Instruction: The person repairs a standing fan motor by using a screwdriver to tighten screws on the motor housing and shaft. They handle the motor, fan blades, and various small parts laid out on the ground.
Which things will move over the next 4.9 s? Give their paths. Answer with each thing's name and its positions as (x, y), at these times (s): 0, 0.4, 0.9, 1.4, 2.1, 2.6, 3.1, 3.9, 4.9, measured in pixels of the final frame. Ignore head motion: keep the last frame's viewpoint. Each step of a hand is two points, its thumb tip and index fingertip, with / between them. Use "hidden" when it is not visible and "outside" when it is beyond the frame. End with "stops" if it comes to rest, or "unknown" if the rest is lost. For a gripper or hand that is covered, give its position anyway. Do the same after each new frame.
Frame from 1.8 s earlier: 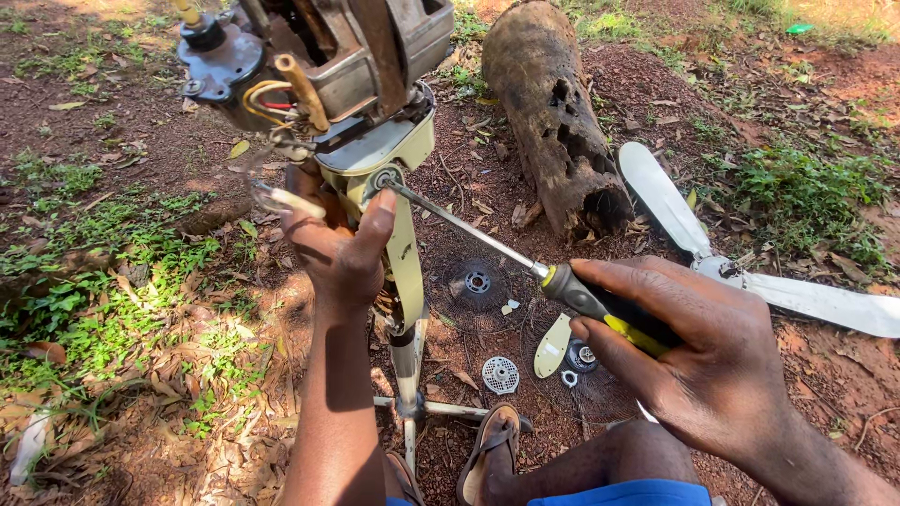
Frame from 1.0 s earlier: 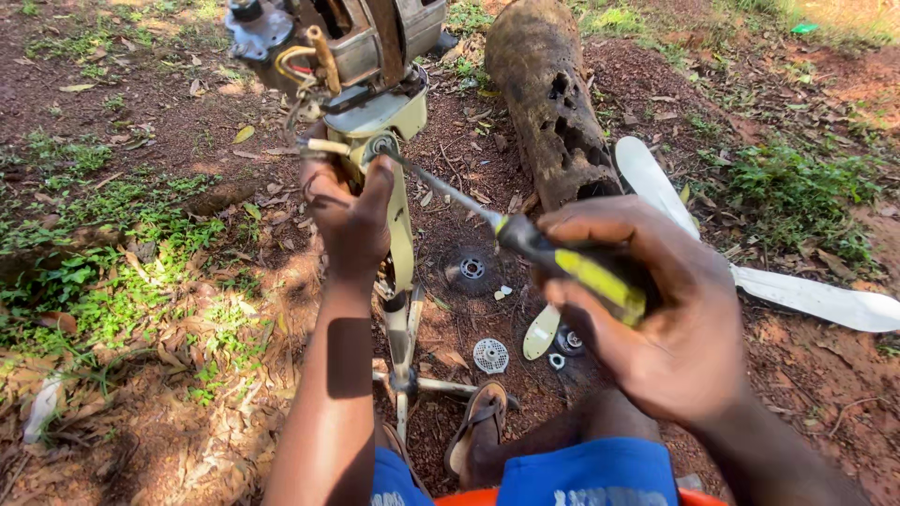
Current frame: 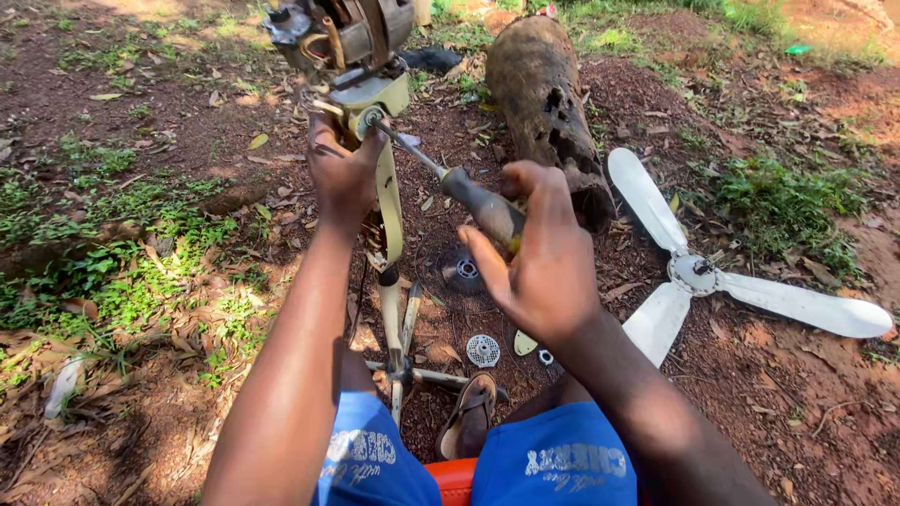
black and yellow screwdriver: (453, 181) (452, 178) (450, 168) (453, 176) (452, 174) (447, 159) (448, 155) (452, 150) (439, 141)
right hand: (472, 228)/(515, 176) (475, 216)/(503, 172) (480, 189)/(521, 145) (471, 213)/(503, 155) (465, 190)/(506, 140) (462, 181)/(500, 127) (474, 181)/(508, 146) (455, 170)/(480, 146) (472, 186)/(465, 147)

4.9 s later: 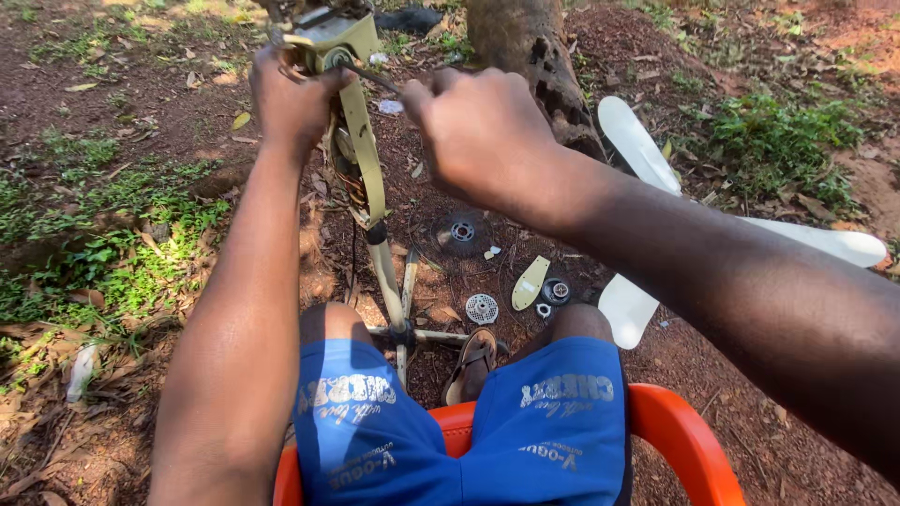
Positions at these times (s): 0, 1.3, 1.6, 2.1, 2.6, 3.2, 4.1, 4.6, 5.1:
black and yellow screwdriver: (402, 93) (433, 102) (417, 109) (460, 272) (470, 312) (460, 322) (576, 235) (470, 396) (449, 396)
standing fan with exposed motor: (367, 171) (380, 173) (372, 169) (373, 181) (363, 180) (365, 185) (323, 333) stops
left hand: (344, 70)/(326, 55) (371, 76)/(348, 53) (358, 68)/(341, 47) (363, 94)/(352, 58) (351, 84)/(326, 61) (360, 88)/(297, 66) (451, 244)/(476, 249) (419, 344)/(435, 357) (410, 276)/(433, 268)
right hand: (439, 137)/(430, 98) (436, 109)/(440, 83) (433, 128)/(438, 85) (482, 295)/(470, 275) (470, 332)/(462, 318) (462, 341)/(455, 324) (579, 228)/(566, 229) (463, 383)/(465, 393) (508, 252)/(480, 254)

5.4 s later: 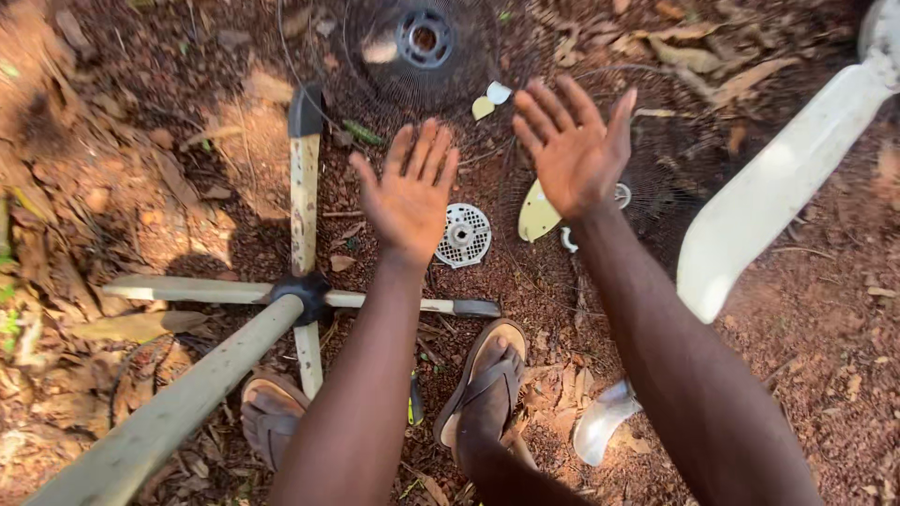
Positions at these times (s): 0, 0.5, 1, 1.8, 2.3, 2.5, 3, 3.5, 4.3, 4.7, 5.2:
standing fan with exposed motor: (141, 443) (141, 443) (141, 443) (141, 443) (141, 443) (141, 443) (141, 443) (23, 177) (81, 62) (111, 59) (49, 121)
small cream plastic cap: (482, 107) (491, 96) (475, 109) (501, 170) hidden hidden hidden hidden hidden hidden hidden
left hand: (352, 156)/(414, 124) (475, 119)/(474, 108) (455, 124)/(460, 116) (491, 184)/(487, 145) unknown
right hand: (637, 97)/(564, 76) (502, 108)/(494, 87) (506, 115)/(506, 82) (517, 180)/(515, 158) unknown

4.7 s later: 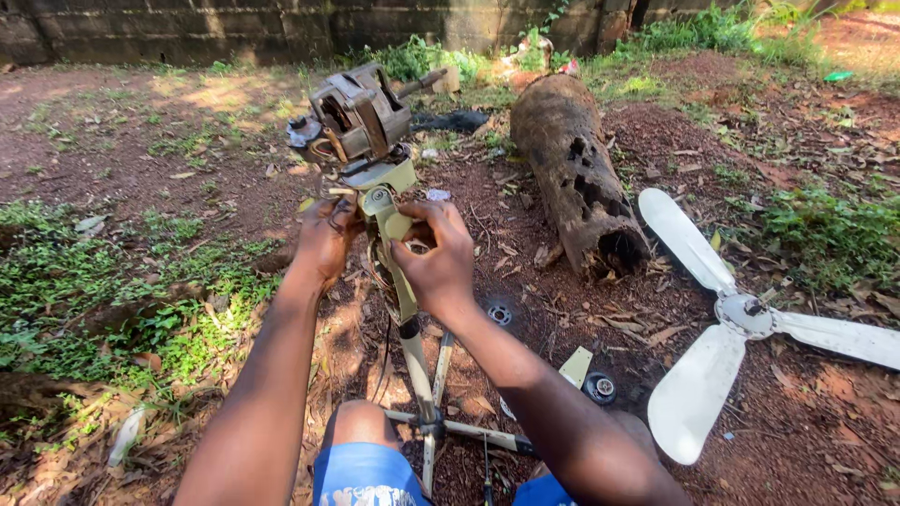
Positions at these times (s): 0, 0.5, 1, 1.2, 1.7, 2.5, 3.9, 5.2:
standing fan with exposed motor: (397, 281) (391, 280) (383, 190) (385, 198) (411, 273) stops
small cream plastic cap: (398, 225) (409, 226) (419, 215) (413, 218) (406, 222) (393, 210) (384, 207) (389, 200)
left hand: (353, 198)/(361, 193) (384, 208)/(348, 179) (414, 169)/(338, 173) (418, 186)/(326, 174) (398, 223)/(330, 168) (386, 224)/(364, 188) (377, 203)/(380, 199) (383, 214)/(388, 196)
right hand: (395, 242)/(404, 209) (407, 242)/(418, 210) (407, 227)/(426, 201) (415, 220)/(421, 203) (420, 230)/(421, 215) (407, 216)/(410, 207) (397, 200)/(400, 195) (394, 208)/(396, 178)

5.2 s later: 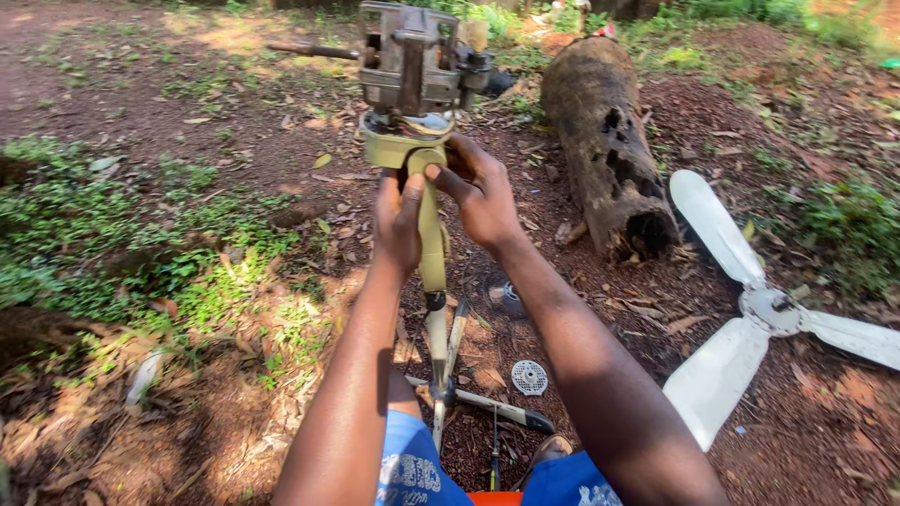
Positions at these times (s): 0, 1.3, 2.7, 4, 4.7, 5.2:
small cream plastic cap: (533, 320) (533, 320) (533, 320) hidden (518, 300) (515, 280)
left hand: (418, 177)/(423, 157) (386, 223)/(372, 203) (481, 288)/(509, 287) (504, 331)/(504, 326) (513, 298)/(512, 293) (516, 296)/(517, 291)
right hand: (431, 170)/(434, 138) (404, 199)/(442, 180) (629, 263)/(592, 259) (515, 330)/(515, 331) (517, 297)/(516, 285) (536, 283)/(532, 271)

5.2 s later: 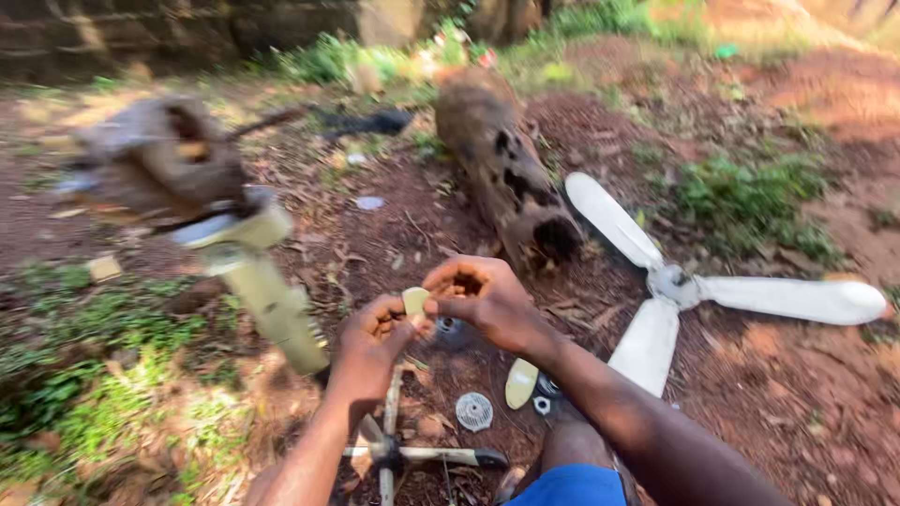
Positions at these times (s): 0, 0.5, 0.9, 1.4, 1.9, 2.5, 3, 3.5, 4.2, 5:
small cream plastic cap: (415, 301) (303, 403) (280, 367) (250, 290) (218, 186) (233, 177) (231, 168) (235, 164) (228, 162) (226, 175)
left hand: (417, 319)/(422, 310) (307, 411)/(291, 386) (279, 382)/(284, 350) (248, 289)/(242, 260) (207, 196)/(188, 183) (225, 178)/(207, 174) (235, 179)/(211, 178) (242, 178)/(230, 181) (241, 168)/(228, 148) (234, 181)/(224, 173)
right hand: (432, 307)/(430, 290) (351, 411)/(331, 393) (297, 364)/(296, 338) (277, 288)/(272, 263) (248, 183)/(253, 162) (256, 171)/(261, 157) (256, 177)/(269, 163) (253, 177)/(254, 149) (231, 164)/(239, 153) (248, 176)/(235, 163)

